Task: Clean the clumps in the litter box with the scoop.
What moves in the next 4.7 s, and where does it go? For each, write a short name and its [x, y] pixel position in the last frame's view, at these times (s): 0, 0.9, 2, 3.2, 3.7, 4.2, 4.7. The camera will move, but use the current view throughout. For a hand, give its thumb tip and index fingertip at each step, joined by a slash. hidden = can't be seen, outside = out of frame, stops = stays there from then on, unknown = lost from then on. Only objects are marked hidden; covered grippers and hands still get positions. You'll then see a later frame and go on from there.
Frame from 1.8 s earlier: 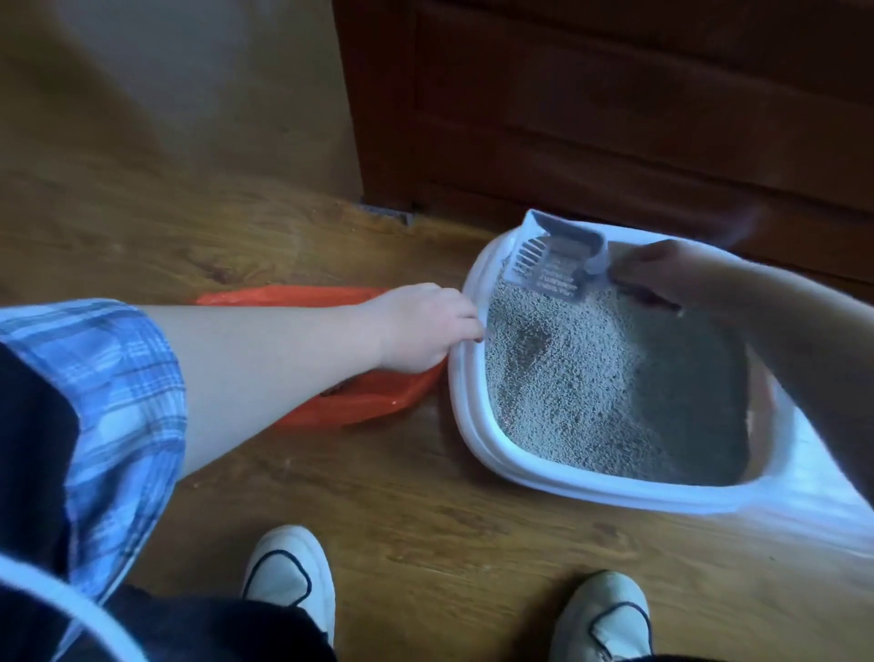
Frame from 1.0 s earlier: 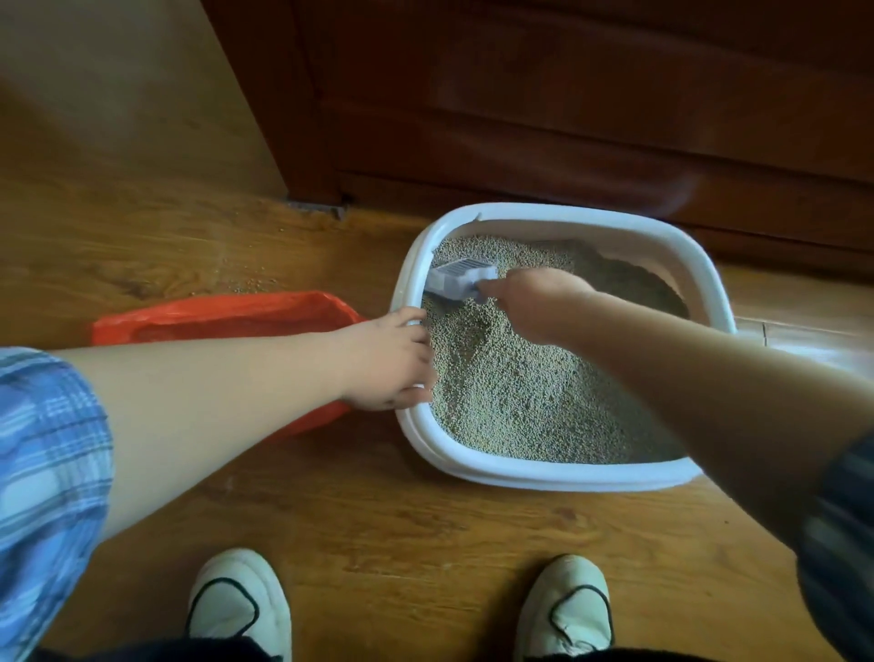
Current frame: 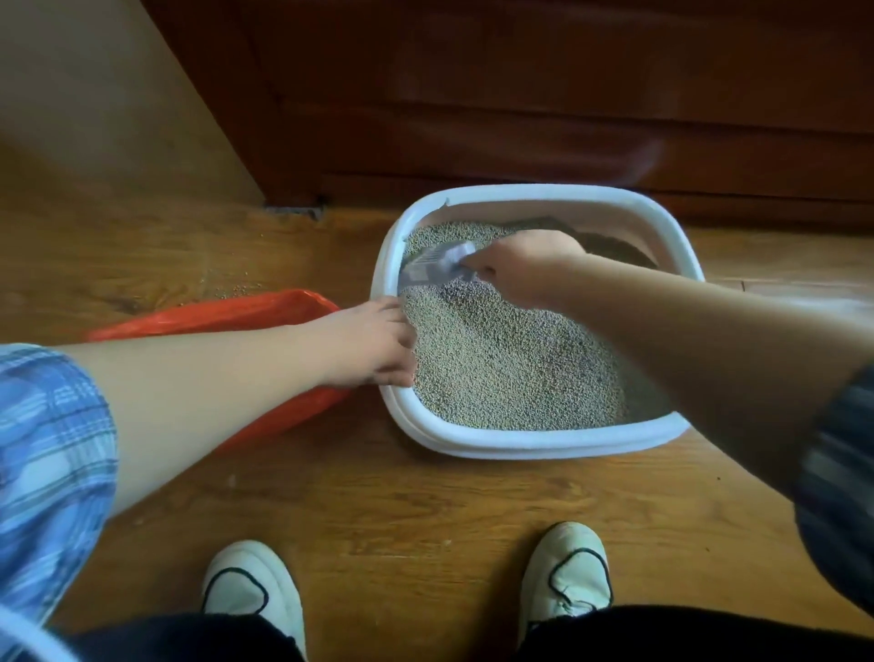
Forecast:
gray slotted litter scoop: [442, 268] [567, 307] [483, 357] [515, 290] [530, 325] [468, 368] [462, 356]
right hand: [487, 268]/[464, 275] [600, 302]/[609, 311] [508, 365]/[508, 376] [568, 298]/[566, 311] [568, 316]/[590, 328] [474, 361]/[489, 375] [487, 359]/[483, 370]

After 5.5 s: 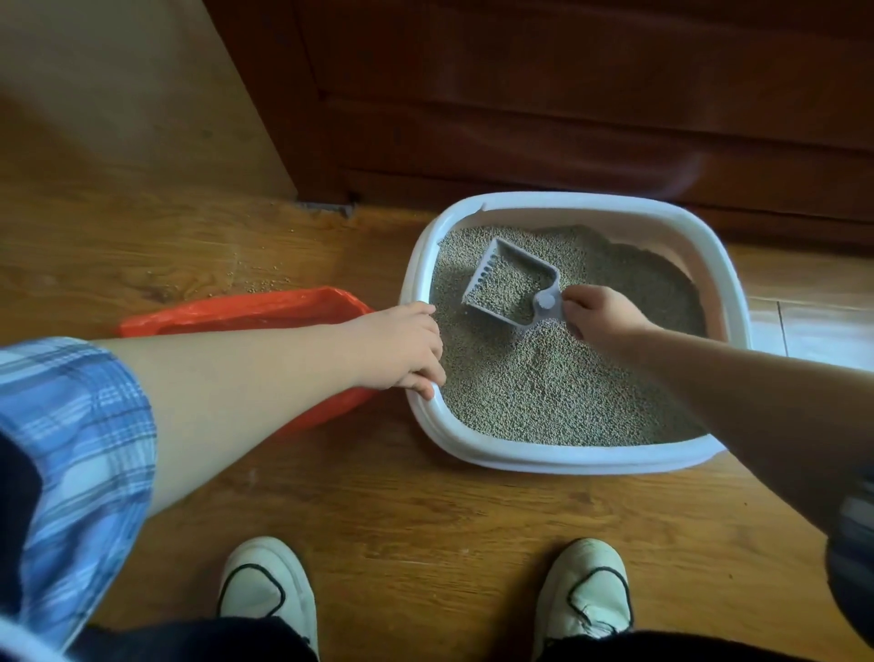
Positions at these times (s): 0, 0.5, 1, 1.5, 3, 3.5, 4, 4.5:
gray slotted litter scoop: [516, 288] [518, 271] [516, 301] [557, 290] [560, 294] [597, 268] [629, 349] [566, 320]
left hand: [438, 395]/[433, 382] [437, 392]/[437, 380] [437, 397]/[440, 382] [439, 367]/[429, 364] [449, 362]/[432, 355] stops
right hand: [570, 309]/[567, 327] [571, 296]/[572, 313] [566, 314]/[566, 332] [586, 280]/[591, 293] [620, 312]/[619, 327] [624, 287]/[622, 292] [651, 344]/[671, 352] [601, 338]/[597, 357]

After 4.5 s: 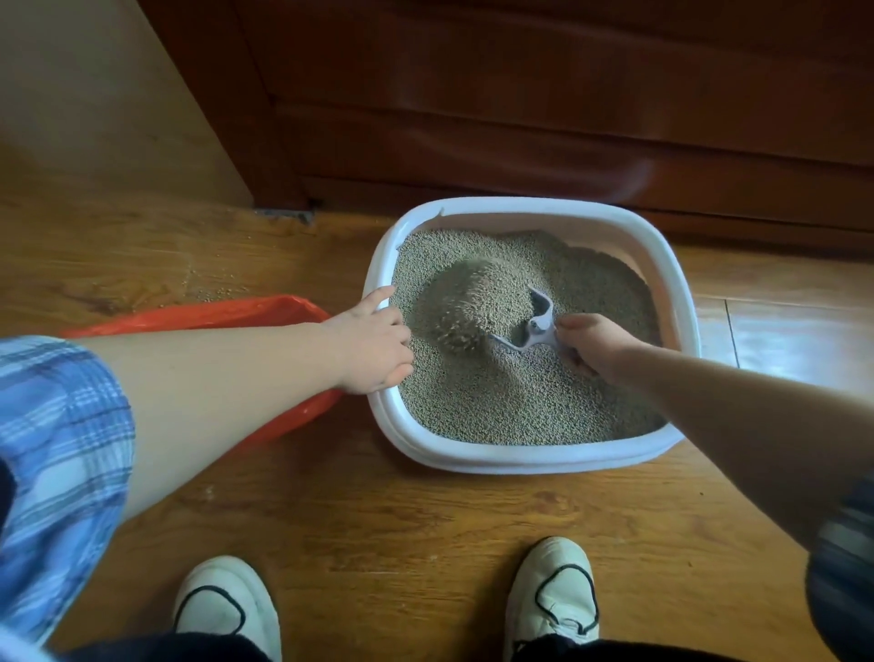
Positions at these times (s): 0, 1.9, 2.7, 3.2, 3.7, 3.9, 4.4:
gray slotted litter scoop: [526, 322] [283, 279] [440, 246] [547, 257] [436, 240] [423, 278] [535, 341]
right hand: [559, 338]/[556, 357] [345, 292]/[336, 288] [496, 257]/[505, 275] [570, 284]/[574, 279] [488, 259]/[471, 258] [475, 286]/[453, 284] [579, 323]/[577, 336]

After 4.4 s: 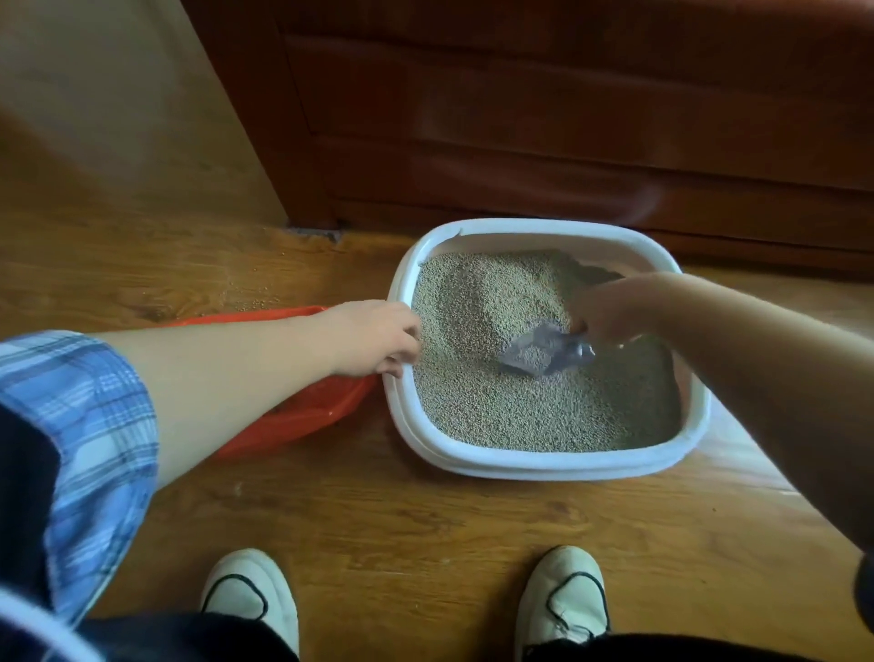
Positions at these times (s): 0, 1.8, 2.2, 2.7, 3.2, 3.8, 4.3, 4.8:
gray slotted litter scoop: [546, 352] [599, 277] [481, 292] [611, 309] [535, 301] [503, 320] [617, 369] [638, 324]
left hand: [404, 372]/[408, 360] [432, 371]/[439, 367] [424, 374]/[427, 378] [438, 383]/[451, 383] [436, 381]/[442, 386] [424, 388]/[428, 400] [456, 379]/[463, 387] [512, 357]/[530, 362]
right hand: [588, 336]/[586, 349] [623, 307]/[623, 314] [540, 310]/[500, 295] [660, 325]/[648, 317] [573, 310]/[560, 305] [544, 326]/[526, 322] [659, 367]/[631, 365] [669, 364]/[680, 369]

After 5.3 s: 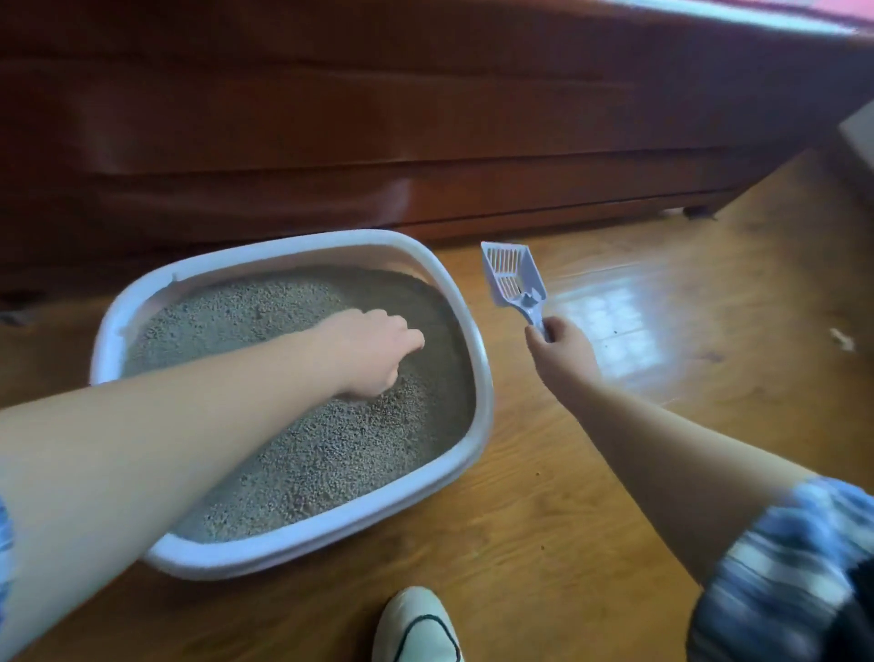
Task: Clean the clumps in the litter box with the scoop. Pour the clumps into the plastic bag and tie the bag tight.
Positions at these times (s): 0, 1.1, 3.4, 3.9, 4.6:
gray slotted litter scoop: [516, 281] [481, 350] stops
left hand: [398, 356]/[418, 337] [284, 360]/[315, 334] unknown
right hand: [534, 329]/[535, 347] [449, 332]/[452, 306] unknown

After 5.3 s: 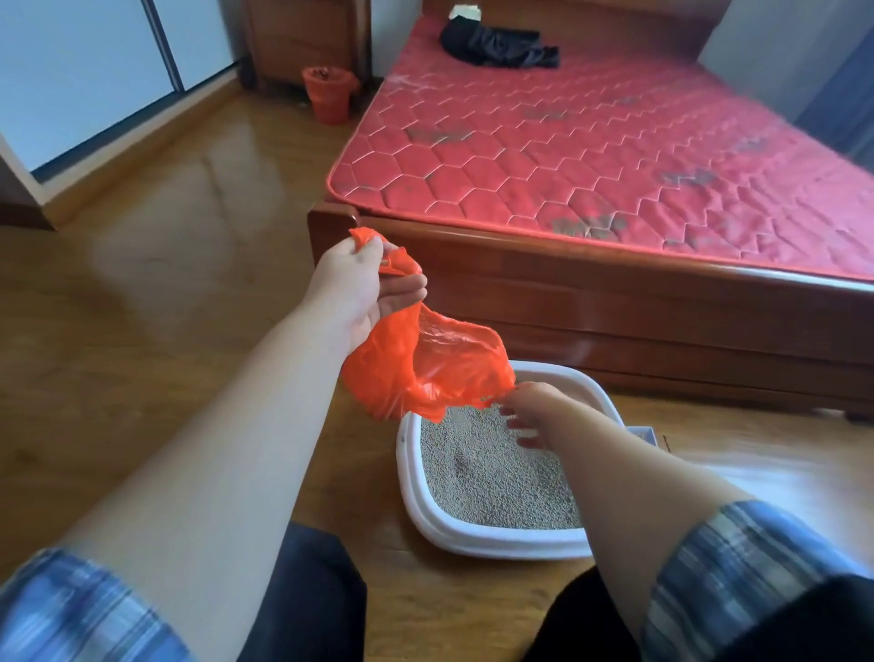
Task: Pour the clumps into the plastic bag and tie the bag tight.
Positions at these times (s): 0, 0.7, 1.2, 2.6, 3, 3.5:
orange plastic bag: [417, 355] [400, 354] [484, 363] [458, 408] [443, 390] [437, 366]
left hand: [374, 241]/[396, 255] [359, 230]/[370, 236] [320, 297]/[335, 304] [476, 266]/[460, 264] [456, 253]/[454, 270] [373, 192]/[382, 205]
right hand: [494, 402]/[493, 404] [503, 318]/[495, 312] [622, 278]/[607, 274] [471, 270]/[480, 255] [452, 299]/[449, 267] [435, 322]/[436, 331]

